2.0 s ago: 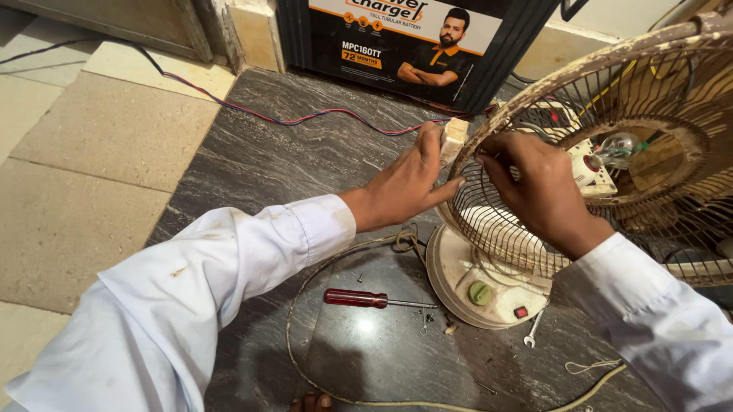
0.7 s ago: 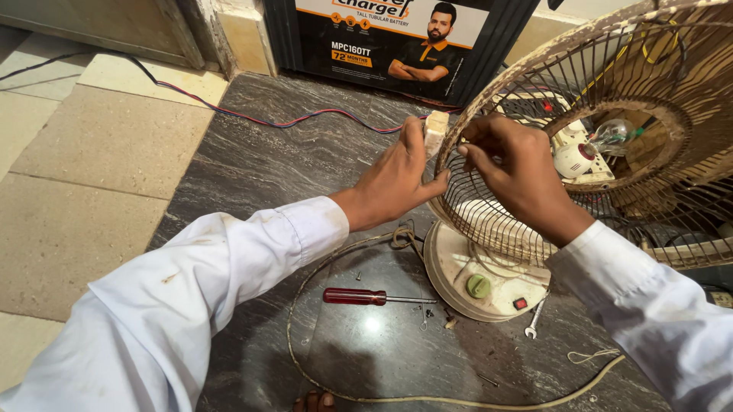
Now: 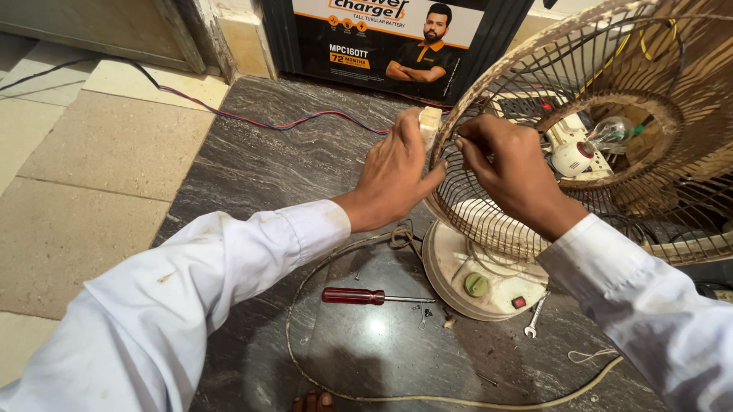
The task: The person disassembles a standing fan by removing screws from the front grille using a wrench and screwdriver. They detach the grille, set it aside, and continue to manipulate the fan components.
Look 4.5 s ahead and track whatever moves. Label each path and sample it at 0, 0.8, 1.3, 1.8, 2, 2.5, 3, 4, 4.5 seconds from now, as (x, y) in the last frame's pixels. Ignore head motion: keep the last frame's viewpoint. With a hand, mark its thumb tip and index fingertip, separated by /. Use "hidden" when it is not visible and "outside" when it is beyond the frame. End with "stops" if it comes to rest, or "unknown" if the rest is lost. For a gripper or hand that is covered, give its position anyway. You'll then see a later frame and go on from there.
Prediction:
small silver open-end wrench: (535, 316) (535, 316) (535, 316) (535, 316) (535, 316) (535, 316) (524, 322) (548, 318) (478, 198)
left hand: (443, 165)/(418, 113) (440, 167)/(409, 116) (439, 166)/(411, 117) (434, 165)/(406, 113) (432, 168)/(406, 112) (424, 163)/(393, 105) (418, 184)/(376, 163) (433, 141)/(403, 100) (429, 139)/(395, 108)
right hand: (461, 141)/(463, 132) (451, 145)/(458, 130) (453, 128)/(455, 144) (447, 142)/(453, 130) (443, 138)/(450, 131) (434, 145)/(434, 157) (526, 334)/(536, 344) (545, 334)/(545, 323) (475, 202)/(464, 211)

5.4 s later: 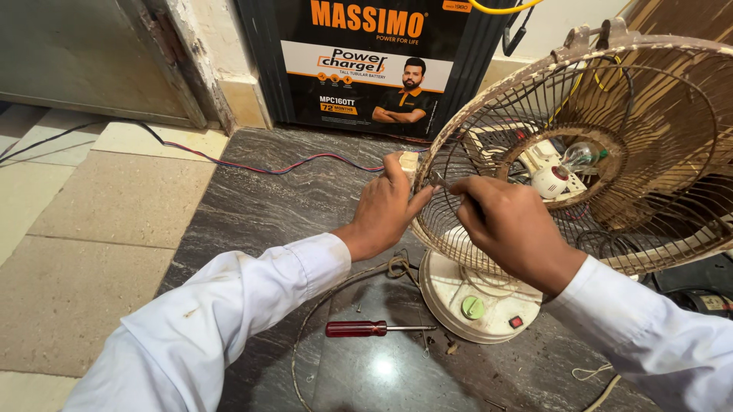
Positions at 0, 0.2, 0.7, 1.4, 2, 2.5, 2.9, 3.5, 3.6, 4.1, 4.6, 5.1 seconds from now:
small silver open-end wrench: (456, 190) (441, 189) (431, 183) (466, 159) (474, 156) (441, 208) (434, 203) (432, 206) (429, 207) (438, 207) (468, 156) (471, 156)
right hand: (462, 205)/(457, 189) (452, 219)/(451, 197) (437, 202)/(438, 188) (479, 130)/(475, 133) (492, 143)/(487, 140) (453, 242)/(459, 231) (441, 234)/(448, 222) (433, 245)/(438, 234) (431, 248)/(438, 237) (438, 220)/(442, 197) (477, 139)/(473, 136) (466, 152)/(465, 153)

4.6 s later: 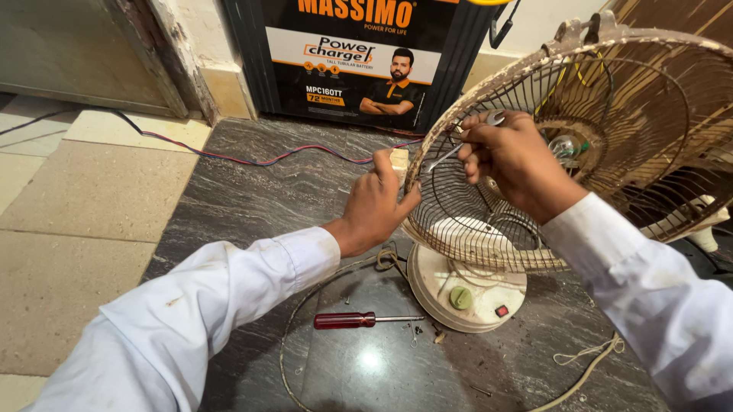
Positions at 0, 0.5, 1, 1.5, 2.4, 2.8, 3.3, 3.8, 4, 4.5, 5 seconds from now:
small silver open-end wrench: (460, 147) (463, 148) (469, 154) (456, 168) (432, 194) (429, 193) (448, 170) (463, 158) (466, 162) (463, 167) (421, 199)
left hand: (419, 188)/(392, 158) (418, 185)/(392, 158) (418, 183)/(394, 156) (430, 186)/(397, 132) (423, 187)/(398, 149) (420, 187)/(398, 150) (427, 185)/(401, 154) (422, 190)/(404, 152) (420, 191)/(402, 152) (421, 183)/(404, 146) (426, 184)/(404, 144)
right hand: (467, 131)/(463, 128) (456, 144)/(455, 145) (457, 164)/(449, 158) (473, 182)/(475, 173) (435, 235)/(427, 202) (432, 235)/(424, 199) (463, 146)/(446, 153) (484, 112)/(490, 135) (467, 157)/(491, 136) (477, 179)/(474, 176) (431, 199)/(425, 222)

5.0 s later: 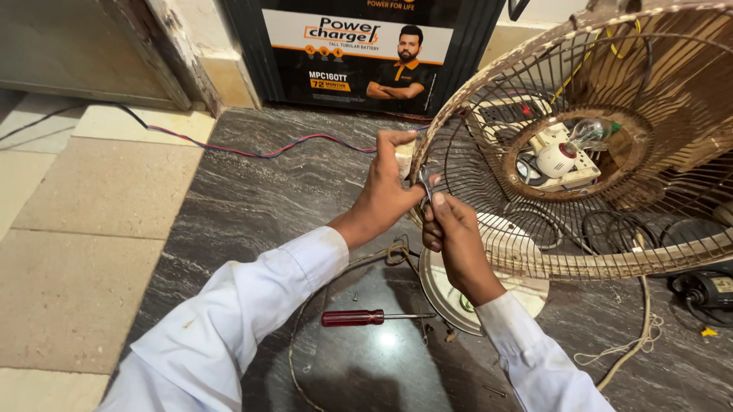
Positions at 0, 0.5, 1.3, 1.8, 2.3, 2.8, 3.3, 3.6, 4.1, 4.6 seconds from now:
small silver open-end wrench: (429, 195) (435, 188) (438, 185) (423, 200) (454, 189) (443, 199) (437, 202) (473, 149) (463, 138) (465, 137)
left hand: (434, 179)/(409, 135) (432, 180)/(409, 137) (434, 181)/(408, 138) (422, 169)/(408, 140) (434, 179)/(408, 139) stops
right hand: (440, 195)/(434, 219) (444, 188)/(437, 214) (445, 174)/(437, 197) (425, 190)/(419, 207) (438, 203)/(439, 181) (436, 216)/(437, 217) (423, 222)/(424, 220) (468, 131)/(467, 144) (476, 110)/(503, 92) (490, 100)/(496, 99)

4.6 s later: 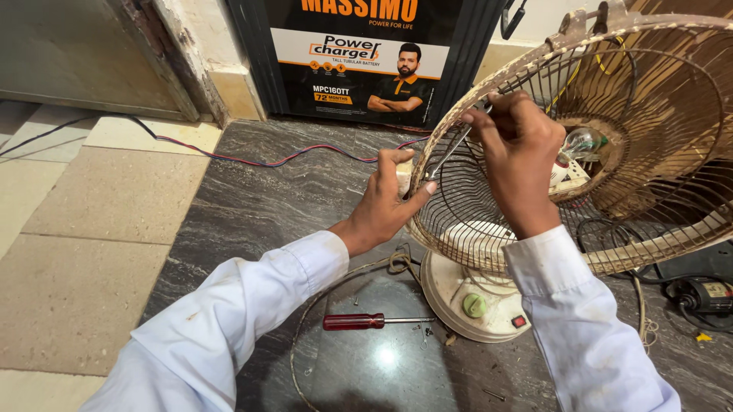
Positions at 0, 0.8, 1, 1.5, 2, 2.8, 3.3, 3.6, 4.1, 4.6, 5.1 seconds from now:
small silver open-end wrench: (457, 143) (446, 153) (441, 164) (451, 162) (452, 168) (451, 137) (445, 143) (438, 147) (441, 143) (444, 140) (446, 138)
left hand: (432, 187)/(408, 155) (432, 185)/(407, 157) (432, 186)/(409, 159) (435, 189)/(409, 162) (430, 196)/(409, 158) (421, 156)/(406, 119) (435, 153)/(408, 121) (438, 152)/(409, 120) (438, 156)/(411, 121) (425, 154)/(413, 118) (434, 154)/(410, 122)
right hand: (480, 109)/(486, 108) (459, 148)/(456, 134) (458, 157)/(452, 139) (457, 158)/(459, 143) (479, 167)/(468, 149) (488, 137)/(469, 133) (479, 144)/(463, 133) (466, 140)/(459, 127) (458, 148)/(454, 129) (439, 159)/(435, 149) (467, 134)/(457, 129)

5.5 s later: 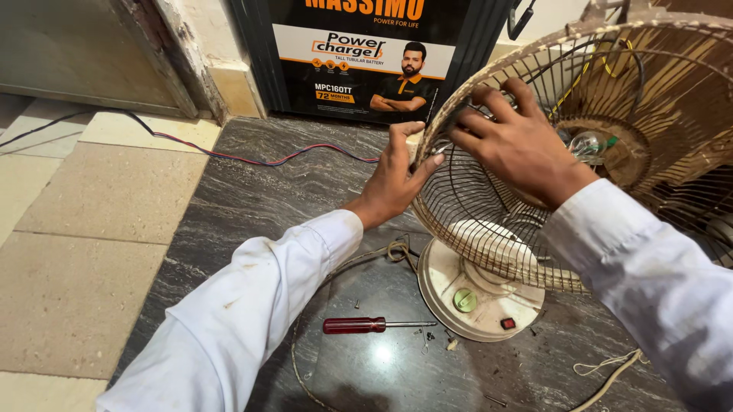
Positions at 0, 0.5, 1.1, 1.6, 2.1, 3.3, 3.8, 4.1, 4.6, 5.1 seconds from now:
small silver open-end wrench: (456, 133) (457, 130) (470, 185) (447, 182) (444, 172) hidden (461, 117) (458, 124) (454, 131) (472, 117)
right hand: (478, 144)/(453, 128) (484, 131)/(466, 122) (456, 171)/(460, 192) (444, 185)/(442, 193) (445, 180)/(443, 174) (432, 194)/(426, 177) (473, 86)/(475, 87) (481, 96)/(490, 82) (484, 136)/(461, 106) (468, 156)/(445, 137)

